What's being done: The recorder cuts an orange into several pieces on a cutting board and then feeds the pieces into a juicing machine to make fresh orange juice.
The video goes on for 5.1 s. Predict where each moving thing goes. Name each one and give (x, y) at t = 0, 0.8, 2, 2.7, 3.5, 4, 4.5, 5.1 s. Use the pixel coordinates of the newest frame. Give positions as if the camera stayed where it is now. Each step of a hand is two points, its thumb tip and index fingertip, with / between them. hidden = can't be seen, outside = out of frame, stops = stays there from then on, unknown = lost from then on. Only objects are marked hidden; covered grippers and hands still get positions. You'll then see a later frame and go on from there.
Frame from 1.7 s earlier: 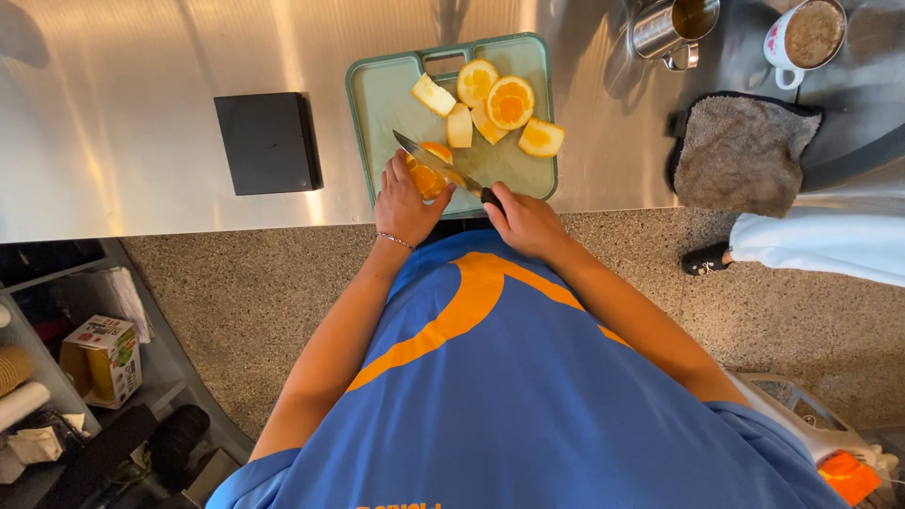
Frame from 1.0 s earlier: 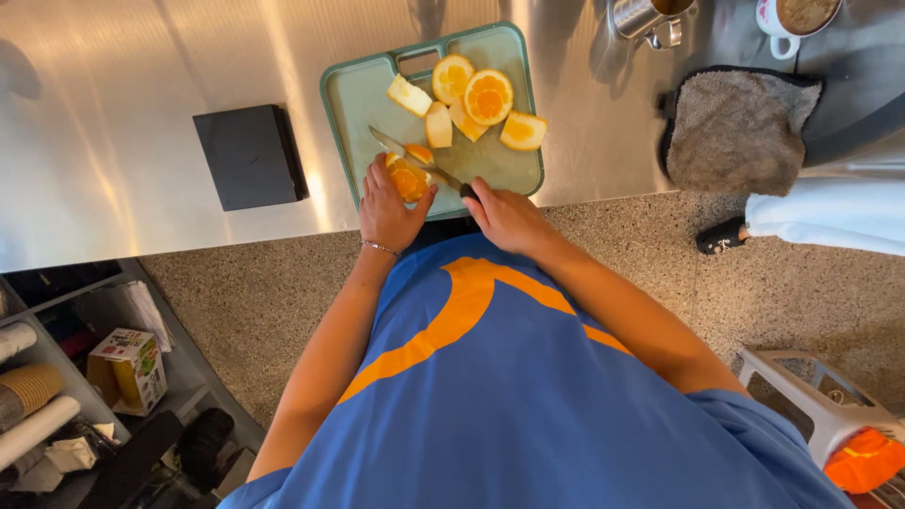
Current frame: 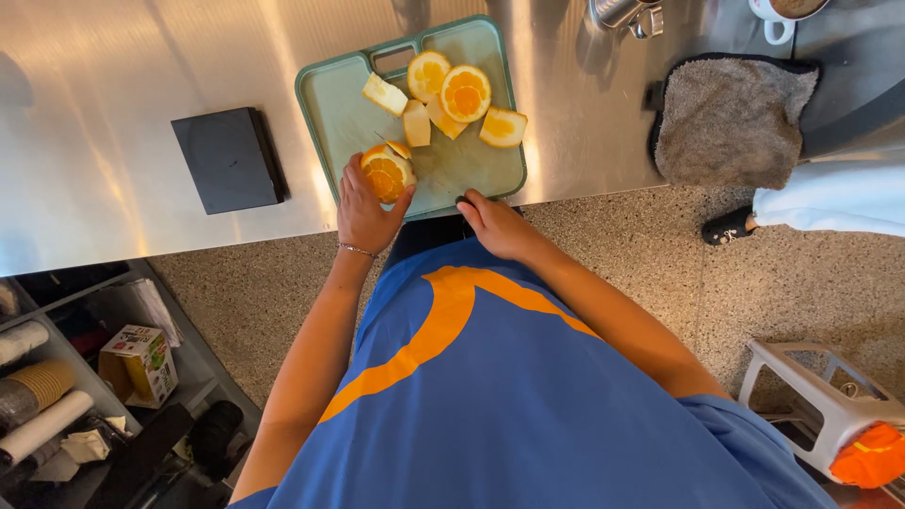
black-handled kitchen knife: (436, 187) (435, 193) (457, 194) (416, 190) (513, 179) (446, 178) (417, 182) (410, 197)
whole orange with trimmed ends: (386, 174) (382, 178) (356, 201) (351, 201) (359, 197) (356, 201) stops
strip of orange peel: (400, 148) (399, 148) (386, 164) stops
left hand: (413, 189)/(361, 152) (406, 191)/(353, 155) (379, 217)/(348, 175) (373, 213)/(342, 173) (381, 218)/(353, 163) (381, 216)/(343, 174) (379, 222)/(342, 169) (378, 226)/(337, 168)
right hand: (460, 205)/(465, 201) (458, 218)/(462, 235) (466, 232)/(467, 215) (436, 229)/(435, 212) (512, 163)/(510, 146) (460, 215)/(457, 202) (439, 224)/(437, 208) (428, 233)/(428, 217)

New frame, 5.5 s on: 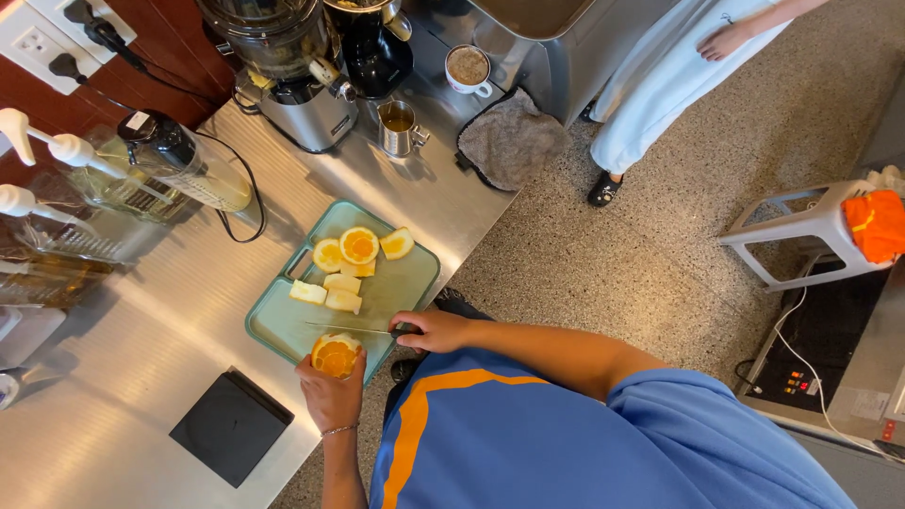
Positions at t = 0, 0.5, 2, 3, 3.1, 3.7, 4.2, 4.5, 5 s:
black-handled kitchen knife: (371, 331) (373, 336) (353, 330) (355, 327) (371, 323) (364, 320) (393, 326) (384, 327) (395, 295)
whole orange with trimmed ends: (335, 356) (335, 358) (337, 347) (342, 345) (343, 346) (344, 342) (348, 343) (347, 342) (364, 334)
strip of orange peel: hidden hidden hidden (341, 323) (341, 323) (343, 316) (353, 308) (353, 308) (369, 280)
left hand: (364, 354)/(309, 356) (365, 357)/(312, 356) (368, 345)/(303, 342) (366, 340)/(312, 340) (366, 340)/(312, 339) (368, 342)/(311, 340) (366, 343)/(310, 337) (359, 344)/(308, 339) (382, 346)/(332, 311)
right hand: (399, 343)/(392, 334) (400, 348)/(390, 336) (393, 342)/(380, 327) (393, 332)/(382, 322) (403, 330)/(391, 320) (398, 328)/(389, 324) (424, 332)/(415, 332) (418, 337)/(409, 336) (434, 303)/(422, 298)

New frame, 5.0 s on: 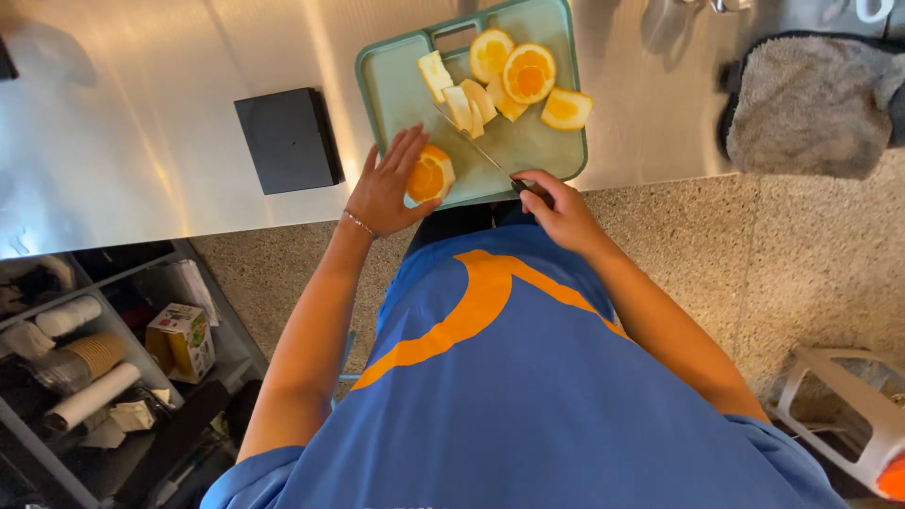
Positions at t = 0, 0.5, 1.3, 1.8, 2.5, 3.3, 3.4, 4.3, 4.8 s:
black-handled kitchen knife: (488, 157) (438, 168) (419, 161) (425, 159) (455, 168) (489, 178) (479, 179) (440, 167) (440, 158)
whole orange with trimmed ends: (428, 174) (414, 170) (411, 173) (405, 171) (413, 167) (431, 179) (431, 175) (422, 171) (422, 173)
wide piece of orange peel: hidden hidden (423, 152) (423, 152) (451, 135) (467, 98) stops
left hand: (437, 199)/(413, 125) (440, 185)/(387, 145) (432, 183)/(387, 149) (430, 182)/(388, 151) (413, 172)/(392, 151) (436, 205)/(424, 144) (440, 203)/(417, 138) (443, 189)/(396, 155) (442, 189)/(399, 153)
right hand: (519, 198)/(512, 181) (476, 206)/(467, 185) (450, 194)/(448, 174) (455, 191)/(454, 172) (479, 199)/(473, 188) (517, 215)/(510, 198) (508, 218)/(500, 196) (475, 198)/(472, 179) (468, 185)/(465, 170)

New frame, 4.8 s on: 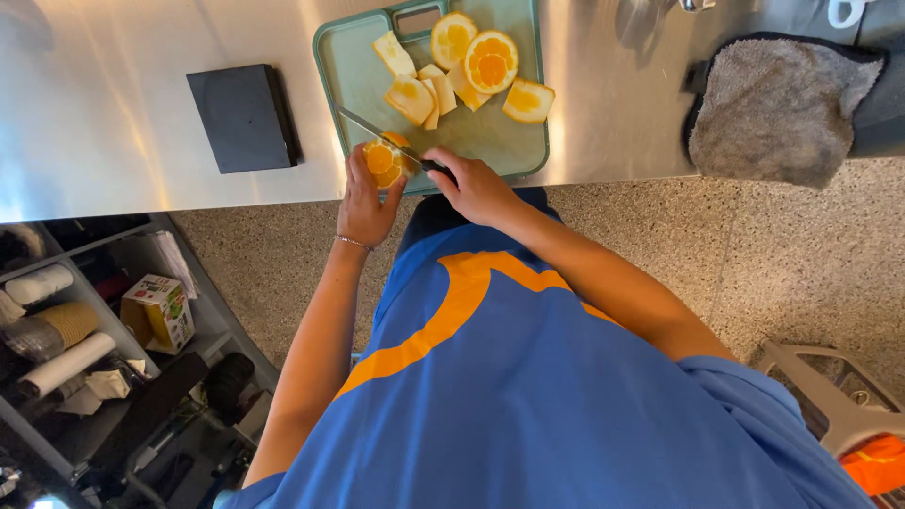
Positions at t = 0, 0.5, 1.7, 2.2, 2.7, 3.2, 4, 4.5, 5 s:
black-handled kitchen knife: (402, 147) (430, 160) (478, 130) (468, 116) (462, 125) (427, 151) (437, 147) (456, 119) (447, 128)
whole orange with trimmed ends: (385, 161) (388, 163) (376, 117) (389, 135) (405, 148) (399, 145) (398, 145) (384, 137) (397, 134)
strip of orange peel: (396, 139) (400, 134) (415, 104) stops
left hand: (405, 178)/(361, 140) (400, 178)/(366, 141) (355, 91)/(356, 72) (399, 152)/(361, 104) (398, 150)/(375, 128) (421, 161)/(377, 137) (417, 157)/(370, 129) (400, 146)/(350, 121) (420, 155)/(376, 117)
right hand: (430, 175)/(427, 159) (460, 187)/(451, 181) (510, 161)/(500, 153) (503, 150)/(493, 136) (496, 157)/(486, 138) (472, 183)/(459, 158) (479, 178)/(466, 154) (490, 155)/(481, 135) (486, 162)/(476, 139)

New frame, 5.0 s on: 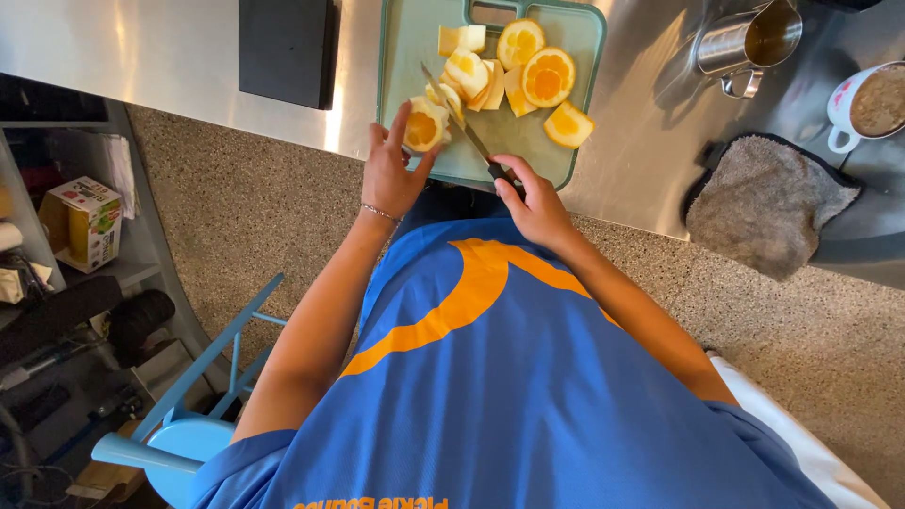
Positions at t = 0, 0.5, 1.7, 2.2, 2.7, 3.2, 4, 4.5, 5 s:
black-handled kitchen knife: (472, 139) (467, 148) (481, 161) (425, 174) (450, 175) (508, 194) (564, 203) (559, 226) (670, 319)
whole orange with trimmed ends: (423, 126) (431, 129) (434, 135) (425, 140) (429, 143) (430, 150) (442, 153) (438, 142) (418, 120)
left hand: (437, 153)/(408, 102) (442, 153)/(404, 105) (428, 169)/(399, 124) (427, 169)/(413, 152) (428, 168)/(411, 156) (433, 176)/(423, 130) (447, 184)/(447, 130) (444, 160)/(438, 119) (379, 104)/(428, 86)
right hand: (497, 184)/(495, 160) (497, 195)/(492, 168) (514, 192)/(513, 164) (490, 206)/(495, 185) (500, 215)/(501, 191) (566, 222)/(561, 198) (559, 206)/(552, 188) (530, 182)/(525, 161) (464, 124)/(462, 99)

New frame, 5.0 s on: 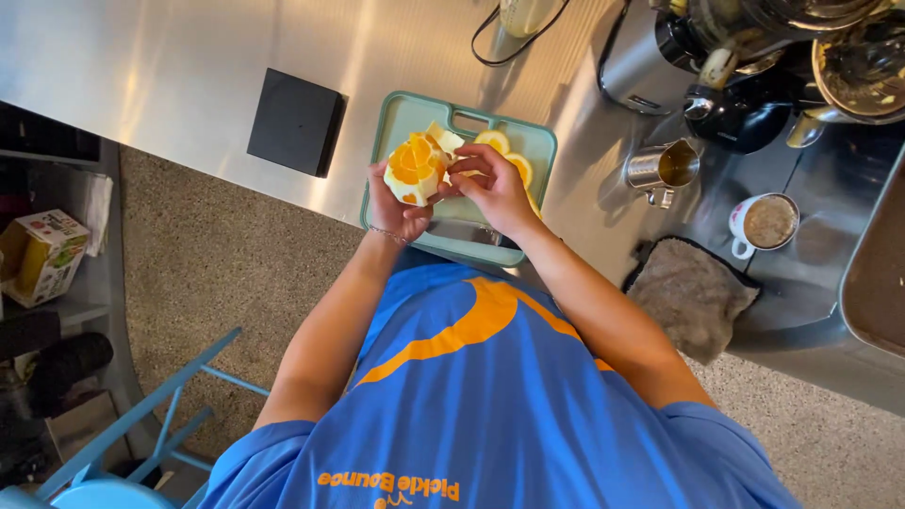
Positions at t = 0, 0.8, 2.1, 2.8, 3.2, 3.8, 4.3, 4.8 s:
whole orange with trimmed ends: (417, 170) (413, 174) outside hidden hidden hidden hidden hidden
grey cleaning cloth: (690, 297) (690, 297) (690, 297) (690, 297) (674, 313) (620, 294) (622, 311) (622, 311)
small steel pitcher: (663, 167) (663, 167) (663, 167) (663, 167) (663, 167) (663, 167) (634, 175) (643, 177)
left hand: (386, 153)/(428, 145) (385, 163)/(428, 149) outside (636, 233)/(635, 217) (602, 329)/(611, 308) (608, 140)/(605, 140) outside outside
right hand: (455, 176)/(455, 158) (463, 190)/(464, 187) outside (747, 274)/(746, 270) (635, 307)/(659, 295) (645, 245)/(655, 235) (618, 203)/(631, 195) (625, 203)/(633, 205)

